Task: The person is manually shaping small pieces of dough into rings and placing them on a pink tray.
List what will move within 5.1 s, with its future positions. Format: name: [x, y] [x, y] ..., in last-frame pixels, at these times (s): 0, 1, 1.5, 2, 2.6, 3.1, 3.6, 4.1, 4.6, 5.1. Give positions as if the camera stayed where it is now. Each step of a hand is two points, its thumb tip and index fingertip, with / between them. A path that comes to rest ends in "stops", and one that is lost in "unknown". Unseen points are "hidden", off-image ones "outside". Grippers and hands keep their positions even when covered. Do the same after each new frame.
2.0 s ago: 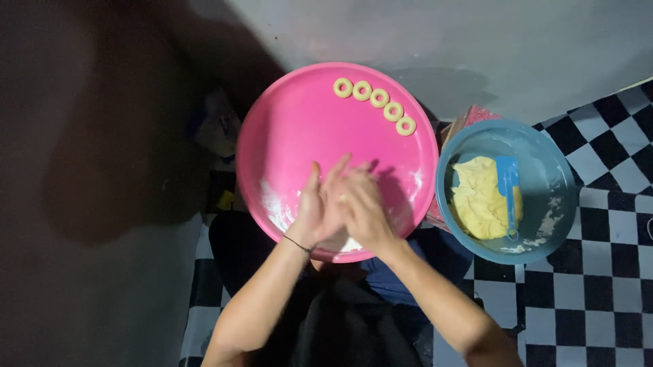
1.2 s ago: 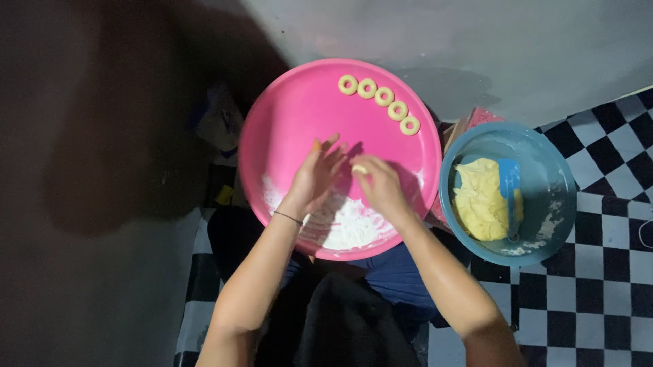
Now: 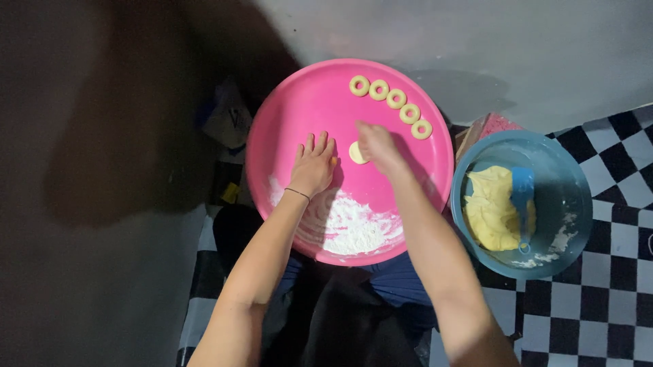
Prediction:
right hand: [359, 119]/[369, 137] [351, 149]/[350, 152] [342, 173]/[353, 148] [360, 163]/[362, 141] [343, 158]/[352, 137] [342, 167]/[349, 142] [354, 168]/[363, 141] [334, 161]/[340, 141] [370, 151]/[385, 137] [370, 153]/[385, 136]

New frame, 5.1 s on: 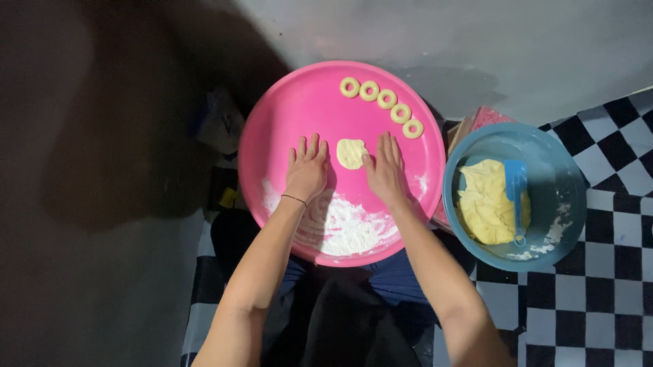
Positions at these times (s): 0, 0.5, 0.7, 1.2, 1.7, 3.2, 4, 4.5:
right hand: [364, 155]/[379, 137] [345, 162]/[356, 137] [355, 168]/[362, 145] [368, 196]/[367, 186] [343, 165]/[350, 141] [339, 157]/[340, 137] [338, 168]/[339, 149] [344, 174]/[341, 158]

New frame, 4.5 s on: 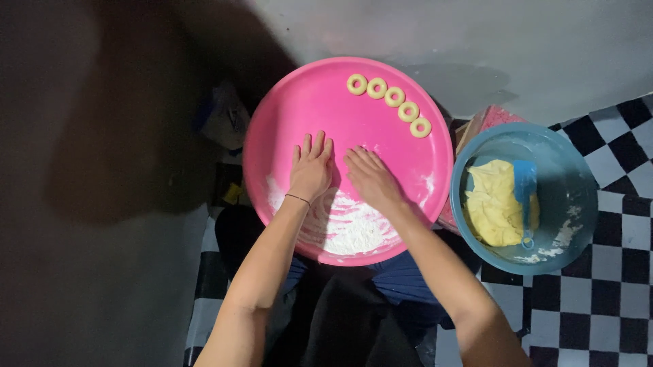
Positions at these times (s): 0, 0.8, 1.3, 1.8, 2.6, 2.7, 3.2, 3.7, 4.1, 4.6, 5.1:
right hand: [348, 173]/[345, 156] [347, 164]/[349, 147] [349, 166]/[347, 144] [343, 155]/[346, 135] [364, 151]/[365, 133] [359, 136]/[362, 116] [360, 141]/[362, 121] [362, 136]/[370, 119] [362, 154]/[367, 138] [365, 153]/[373, 142] [361, 155]/[359, 137]

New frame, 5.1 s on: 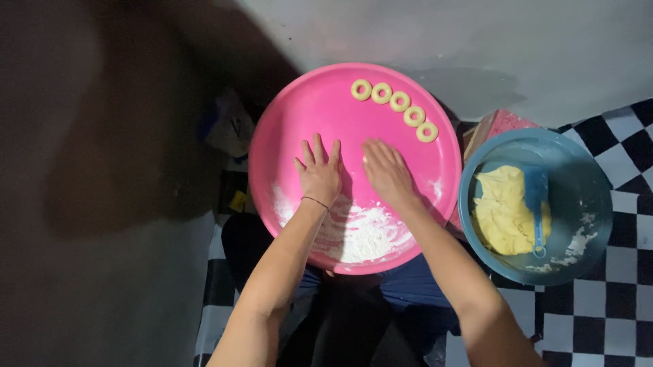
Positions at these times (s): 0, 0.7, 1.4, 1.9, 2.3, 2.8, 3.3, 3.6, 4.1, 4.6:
right hand: [365, 161]/[362, 143] [354, 148]/[354, 127] [359, 172]/[365, 147] [366, 168]/[359, 162] [364, 182]/[360, 165] [348, 174]/[350, 154] [355, 190]/[356, 160] [349, 174]/[356, 145] [373, 157]/[372, 138] [372, 166]/[373, 148]

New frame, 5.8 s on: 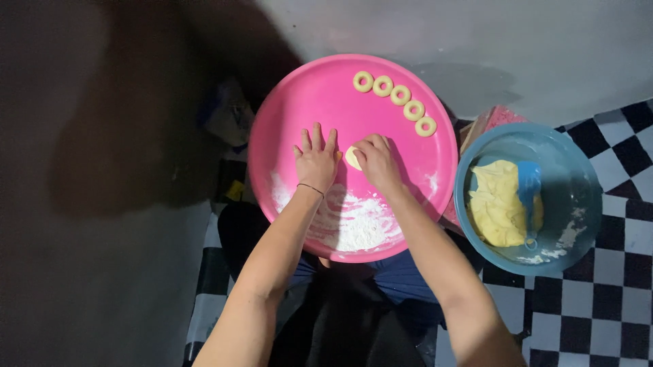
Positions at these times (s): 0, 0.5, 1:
right hand: [354, 153]/[354, 148] [351, 153]/[351, 149] [362, 163]/[373, 148]

